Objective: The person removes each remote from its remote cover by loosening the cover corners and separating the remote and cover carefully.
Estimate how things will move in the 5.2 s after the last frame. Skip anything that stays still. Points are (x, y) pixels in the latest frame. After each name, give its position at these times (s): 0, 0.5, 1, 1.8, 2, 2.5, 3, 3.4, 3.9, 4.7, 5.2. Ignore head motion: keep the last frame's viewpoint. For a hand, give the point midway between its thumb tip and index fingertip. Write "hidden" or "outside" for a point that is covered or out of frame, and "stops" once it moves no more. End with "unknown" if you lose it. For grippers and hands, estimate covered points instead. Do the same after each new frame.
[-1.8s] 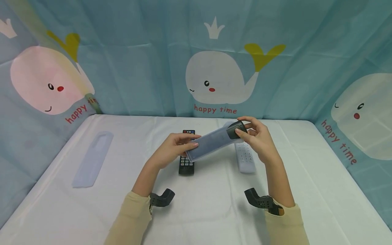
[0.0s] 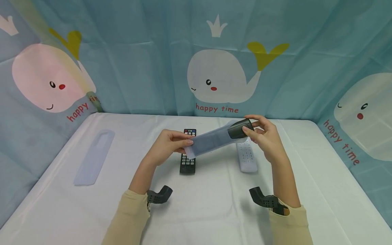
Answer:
black remote control: (222, 137) (224, 136) (224, 136) (225, 135) (225, 135) (225, 135) (228, 134) (230, 133) (232, 133) (235, 131) (236, 132)
left hand: (189, 142) (187, 141) (186, 140) (185, 139) (185, 139) (183, 139) (182, 139) (183, 139) (184, 138) (180, 138) (179, 138)
right hand: (242, 122) (243, 122) (244, 121) (245, 121) (245, 121) (245, 121) (248, 121) (249, 120) (252, 119) (256, 118) (256, 118)

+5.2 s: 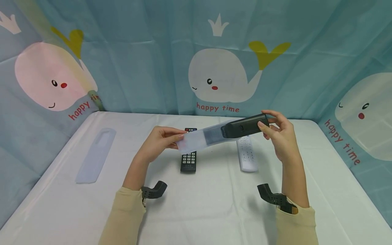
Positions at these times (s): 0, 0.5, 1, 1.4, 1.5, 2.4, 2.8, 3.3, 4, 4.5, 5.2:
black remote control: (236, 131) (239, 129) (247, 128) (248, 128) (248, 128) (241, 127) (238, 127) (240, 126) (245, 125) (243, 125) (241, 125)
translucent silicone remote cover: (210, 137) (209, 137) (201, 139) (201, 139) (201, 139) (195, 147) (193, 149) (190, 148) (182, 143) (177, 140) (167, 141)
left hand: (180, 137) (179, 136) (172, 135) (173, 136) (173, 137) (188, 144) (191, 143) (188, 142) (178, 136) (171, 133) (159, 133)
right hand: (257, 117) (259, 117) (268, 115) (267, 115) (267, 115) (261, 114) (258, 114) (262, 112) (266, 111) (259, 114) (250, 116)

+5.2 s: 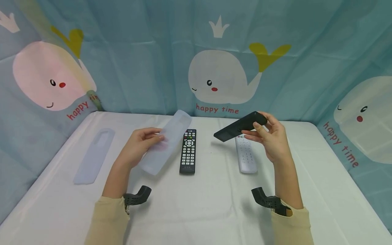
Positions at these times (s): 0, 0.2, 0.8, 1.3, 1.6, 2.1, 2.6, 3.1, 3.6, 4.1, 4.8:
black remote control: (241, 127) (240, 127) (236, 128) (228, 132) (226, 133) (224, 135) (221, 139) (216, 143) (214, 148) stops
translucent silicone remote cover: (166, 142) (160, 142) (146, 146) (141, 147) (139, 148) (132, 151) (128, 151) (127, 151) (122, 152) stops
left hand: (158, 134) (152, 135) (137, 137) (132, 139) (130, 141) (123, 143) (118, 144) (116, 145) (111, 146) (109, 147) (104, 149)
right hand: (250, 118) (248, 118) (236, 126) (233, 127) (229, 130) (225, 132) (221, 138) (213, 151) (212, 158) (211, 161) (213, 162)

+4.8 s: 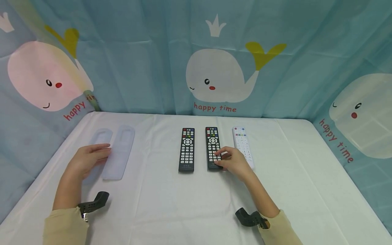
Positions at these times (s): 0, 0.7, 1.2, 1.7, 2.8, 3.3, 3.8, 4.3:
left hand: (103, 149) (102, 150) (104, 146) (119, 142) (158, 131) (177, 131) (193, 132) (210, 134)
right hand: (212, 160) (219, 155) (223, 151) (225, 149) (234, 141) (239, 139) (243, 139) (246, 138)

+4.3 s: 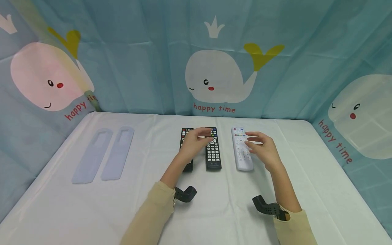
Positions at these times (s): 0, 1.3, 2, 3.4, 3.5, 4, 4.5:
white remote in translucent cover: (242, 149) (242, 149) (241, 147) (245, 143) (246, 141) (248, 141) (249, 140)
left hand: (209, 134) (234, 141) (235, 145) (234, 143) (235, 144) stops
right hand: (244, 138) (249, 141) (246, 146) (248, 143) (248, 142) (249, 142) (250, 138)

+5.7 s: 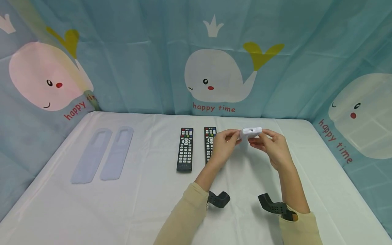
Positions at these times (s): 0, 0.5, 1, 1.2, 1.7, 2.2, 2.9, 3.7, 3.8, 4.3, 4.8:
white remote in translucent cover: (250, 134) (247, 137) (243, 139) (244, 139) (244, 140) (244, 142) stops
left hand: (237, 133) (237, 133) (237, 135) (237, 134) (236, 135) (237, 137) (238, 135) (241, 128) (241, 128) (244, 124) (245, 125)
right hand: (254, 131) (251, 132) (247, 137) (248, 136) (248, 136) (248, 136) (250, 129) (252, 122) stops

